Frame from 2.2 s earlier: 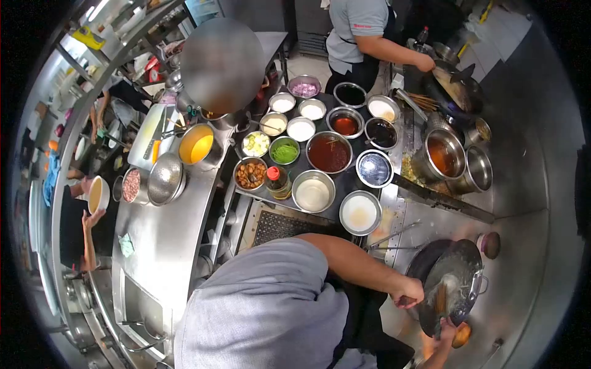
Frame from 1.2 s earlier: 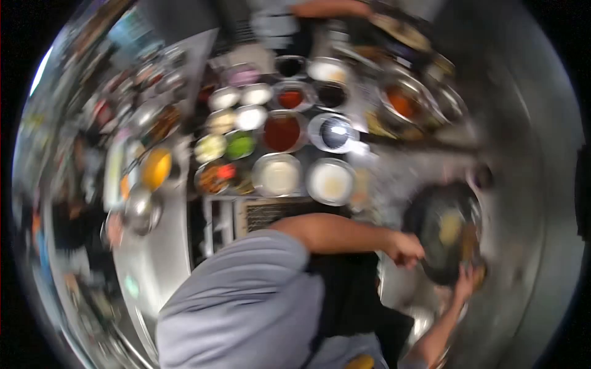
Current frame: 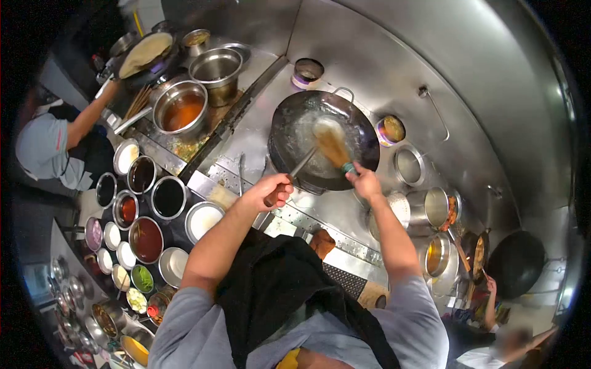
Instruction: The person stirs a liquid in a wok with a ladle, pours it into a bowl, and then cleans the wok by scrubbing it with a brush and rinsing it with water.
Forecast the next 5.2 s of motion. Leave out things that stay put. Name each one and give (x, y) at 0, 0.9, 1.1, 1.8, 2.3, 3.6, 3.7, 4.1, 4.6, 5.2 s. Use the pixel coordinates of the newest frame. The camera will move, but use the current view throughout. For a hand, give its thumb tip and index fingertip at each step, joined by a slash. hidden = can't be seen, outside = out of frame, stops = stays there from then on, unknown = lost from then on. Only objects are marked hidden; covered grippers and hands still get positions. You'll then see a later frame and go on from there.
bamboo wok brush with green binding: (336, 151) (348, 148) (330, 144) (318, 139) (343, 144) (337, 145) (350, 141) (350, 138) (321, 141) (362, 150)
steel ladle with wooden handle: (298, 168) (302, 144) (294, 143) (294, 152) (307, 158) (298, 157) (297, 160) (289, 162) (295, 187) (287, 165)
left hand: (289, 183)/(291, 182) (267, 170)/(273, 156) (264, 162)/(267, 155) (265, 165)/(266, 160) (253, 172)/(270, 157) (252, 175)/(263, 162) (246, 176)/(254, 165) (240, 191)/(242, 186) (292, 207)/(295, 206) (272, 201)/(276, 189)
right hand: (353, 168)/(360, 154) (357, 173)/(365, 158) (343, 181)/(353, 163) (341, 176)/(350, 157) (351, 167)/(357, 153) (346, 169)/(351, 153) (359, 163)/(363, 147) (363, 163)/(369, 151) (339, 162)/(345, 149) (368, 176)/(378, 163)

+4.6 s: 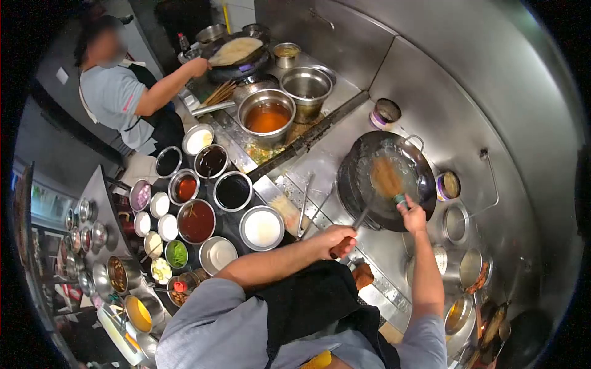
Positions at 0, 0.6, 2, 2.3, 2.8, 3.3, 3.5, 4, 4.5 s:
bamboo wok brush with green binding: (391, 183) (424, 199) (449, 339) (432, 245) (415, 189) (410, 214) (412, 193) (413, 209) (407, 212)
steel ladle with wooden handle: (362, 218) (359, 197) hidden (449, 324) stops
left hand: (355, 234)/(357, 234) (337, 225)/(342, 215) (420, 350)/(429, 333) (400, 259)/(413, 235) (398, 199)/(406, 185) (387, 211)/(403, 200) (395, 200)/(403, 190) (393, 207)/(404, 196) (388, 210)/(402, 201)
right hand: (401, 206)/(409, 195) (424, 224)/(434, 214) (411, 355)/(427, 356) (387, 285)/(402, 276) (363, 221)/(364, 223) (364, 222)/(361, 223) stops

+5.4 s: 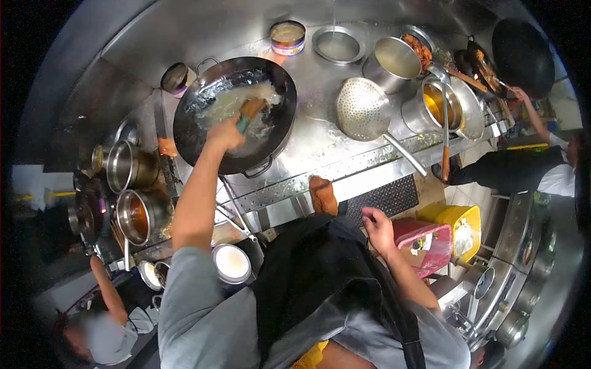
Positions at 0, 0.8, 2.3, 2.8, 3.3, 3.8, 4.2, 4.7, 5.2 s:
bamboo wok brush with green binding: (248, 113) (252, 101) (253, 135) (243, 125) (243, 139) (253, 121) (239, 125) (211, 111) (204, 102)
left hand: (238, 145)/(239, 118) (247, 131)/(243, 116) (232, 143)/(240, 119) (226, 139)/(230, 122) (221, 142)/(231, 122) (236, 140)/(237, 124) (231, 151)/(222, 143) (212, 129)/(207, 128) (203, 126)/(199, 121)
right hand: (366, 220)/(366, 212) (366, 221)/(366, 212) (380, 221)/(384, 210) (383, 219)/(388, 207) (383, 220)/(388, 209) (352, 198)/(355, 186) (254, 178)/(255, 175) (251, 180)/(254, 183) (253, 179)/(252, 180)

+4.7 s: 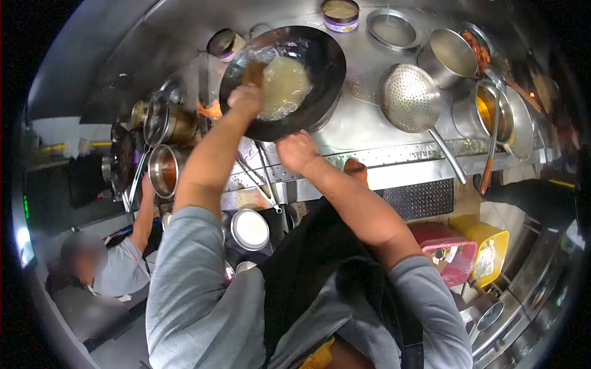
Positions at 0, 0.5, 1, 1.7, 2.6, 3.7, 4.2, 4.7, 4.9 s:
black wok: (283, 83) (283, 83) (282, 83) (284, 83) (284, 110) (291, 83) (274, 98) (279, 85) (279, 85)
bamboo wok brush with green binding: (253, 77) (249, 68) (276, 63) (236, 54) (206, 209) (240, 164) (239, 162) (237, 168) (238, 170)
left hand: (252, 95)/(248, 93) (243, 91)/(240, 85) (253, 86)/(254, 69) (229, 87)/(212, 69) (230, 264)/(210, 253) (256, 188)/(236, 183) (249, 192)/(232, 181) (250, 204)/(243, 190) (257, 211)/(254, 198)
right hand: (283, 151)/(285, 154) (284, 150)/(284, 151) (282, 151)/(285, 152) (285, 152)/(289, 150) (287, 196)/(295, 191) (290, 169)/(300, 172) (274, 168)/(281, 166) (363, 141)/(370, 128) (478, 152)/(495, 153)

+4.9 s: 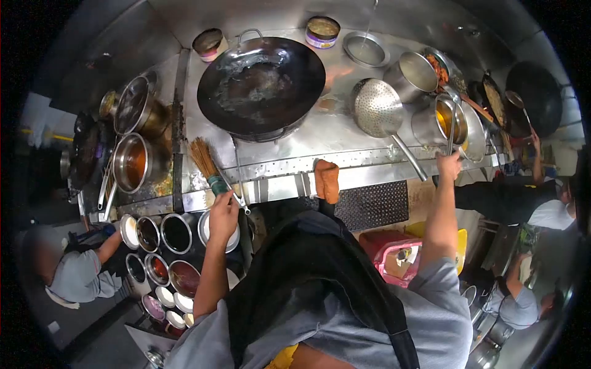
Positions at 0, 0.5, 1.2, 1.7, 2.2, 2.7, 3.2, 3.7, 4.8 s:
steel ladle with wooden handle: (452, 134) (411, 78) (399, 68) (361, 112) (392, 88) (384, 68) (398, 69) (377, 94) (383, 65)
left hand: (235, 203)/(232, 190) (264, 225)/(259, 215) (287, 188)/(282, 176) (281, 139)/(277, 135) (270, 231)/(266, 221) (277, 258)/(271, 250) (279, 236)/(276, 228) (259, 221)/(258, 212) (278, 259)/(275, 253)
right hand: (438, 151)/(453, 151) (410, 111)/(410, 110) (419, 78)/(407, 76) (402, 133)/(382, 132) (409, 129)/(402, 116) (389, 87)/(389, 88) (421, 79)/(416, 81) (435, 123)/(411, 121) (388, 81)/(389, 83)

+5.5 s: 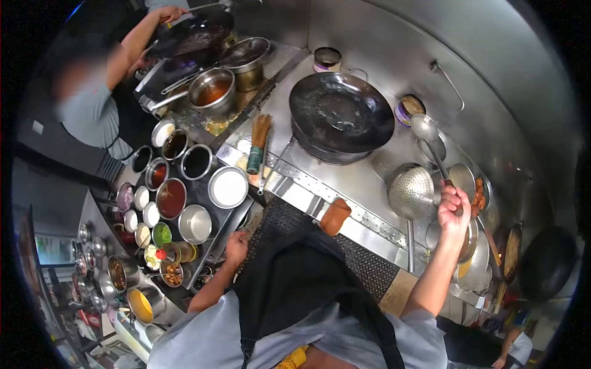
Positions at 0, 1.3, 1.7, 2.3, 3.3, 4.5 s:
steel ladle with wooden handle: (438, 161) (455, 246) (455, 248) (445, 251) stops
left hand: (244, 239)/(244, 235) (238, 241)/(240, 241) (255, 83)/(260, 74) (199, 26)/(218, 22) (168, 55)/(173, 51) (259, 158)/(247, 142)
right hand: (458, 188)/(445, 182) (422, 269)/(430, 265) (430, 262)/(436, 259) (415, 288)/(419, 290) (324, 282)/(321, 285) (359, 204)/(360, 195)

